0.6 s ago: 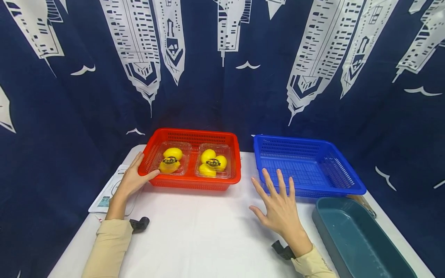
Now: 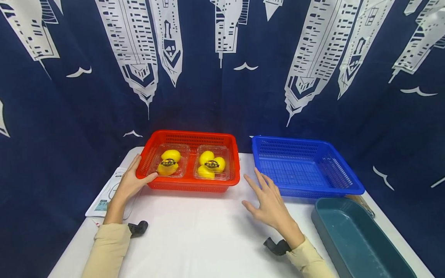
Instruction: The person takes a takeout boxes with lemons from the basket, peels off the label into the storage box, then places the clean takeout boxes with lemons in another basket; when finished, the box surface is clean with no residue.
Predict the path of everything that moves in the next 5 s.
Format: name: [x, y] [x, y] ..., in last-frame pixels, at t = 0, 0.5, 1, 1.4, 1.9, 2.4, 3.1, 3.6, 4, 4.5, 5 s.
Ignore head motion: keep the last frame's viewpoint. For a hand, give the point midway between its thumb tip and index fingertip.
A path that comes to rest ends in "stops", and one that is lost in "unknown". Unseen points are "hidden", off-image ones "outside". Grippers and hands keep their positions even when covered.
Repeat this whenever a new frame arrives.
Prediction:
black and gold sticker label: [212, 164] [212, 164] [212, 164] [210, 164] [211, 165] [209, 165] [206, 165] [203, 164] [202, 162] stops
right hand: [248, 189] [233, 165] [221, 159] [217, 162] [216, 160] [218, 157] [217, 166] [216, 164] [219, 161] [219, 158] [216, 158]

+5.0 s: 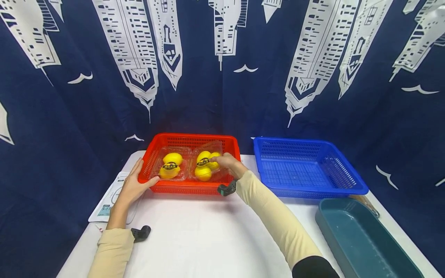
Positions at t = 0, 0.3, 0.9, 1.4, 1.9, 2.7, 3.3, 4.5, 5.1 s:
clear plastic box with three lemons: [206, 162] [206, 160] [206, 159] [211, 157] [219, 158] [239, 176] [254, 188] [256, 220] [255, 223]
black and gold sticker label: [203, 162] [203, 159] [204, 156] [210, 153] [220, 154] [241, 175] [257, 190] [259, 226] [256, 227]
right hand: [217, 161] [218, 158] [223, 157] [225, 156] [235, 159] [257, 178] [272, 193] [277, 224] [273, 227]

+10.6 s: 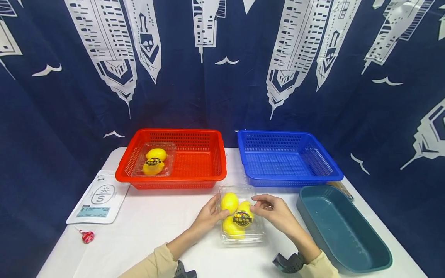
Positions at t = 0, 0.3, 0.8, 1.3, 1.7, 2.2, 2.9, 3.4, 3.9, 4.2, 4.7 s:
right hand: [256, 204] [247, 211] [246, 214] [245, 217] [247, 215] stops

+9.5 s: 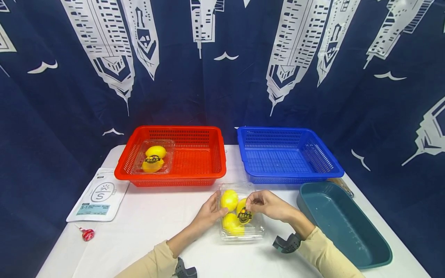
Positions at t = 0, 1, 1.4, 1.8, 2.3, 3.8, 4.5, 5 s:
black and gold sticker label: [245, 215] [245, 215] [244, 207] [246, 203] [273, 203] [312, 201] stops
right hand: [254, 209] [254, 207] [252, 203] [255, 204] [281, 202] [318, 202] stops

